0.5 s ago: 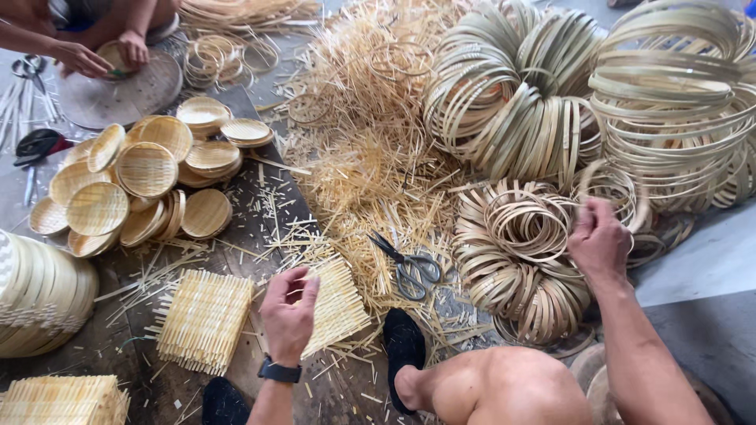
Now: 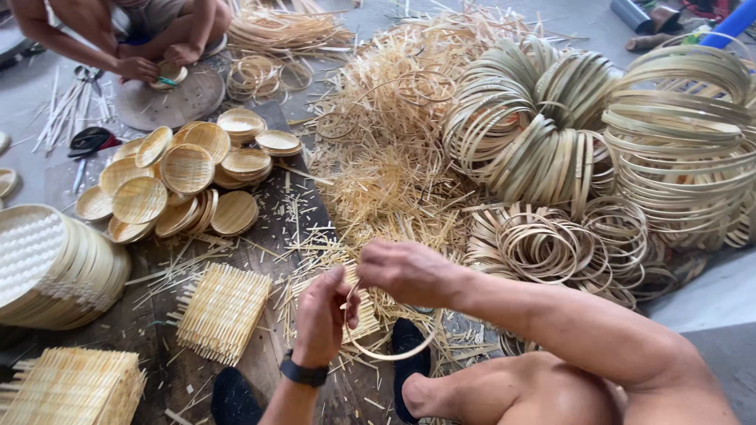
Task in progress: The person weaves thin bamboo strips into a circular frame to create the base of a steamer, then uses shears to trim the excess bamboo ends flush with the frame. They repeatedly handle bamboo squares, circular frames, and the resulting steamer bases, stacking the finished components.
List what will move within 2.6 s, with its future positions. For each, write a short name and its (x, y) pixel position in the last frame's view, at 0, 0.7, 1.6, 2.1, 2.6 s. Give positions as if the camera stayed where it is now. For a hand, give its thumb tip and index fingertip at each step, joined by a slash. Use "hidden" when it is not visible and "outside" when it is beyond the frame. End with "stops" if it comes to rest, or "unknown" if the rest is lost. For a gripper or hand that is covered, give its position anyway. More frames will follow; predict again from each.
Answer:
thin bamboo ring: (389, 319) (307, 287) (331, 306) (337, 312) (342, 315)
left hand: (333, 267)/(342, 287) (247, 277)/(272, 278) (303, 303)/(302, 304) (315, 322)/(308, 322) (318, 325)/(311, 325)
right hand: (364, 284)/(358, 276) (342, 245)/(329, 261) (350, 290)/(356, 289) (357, 297)/(360, 293) (359, 301)/(363, 296)

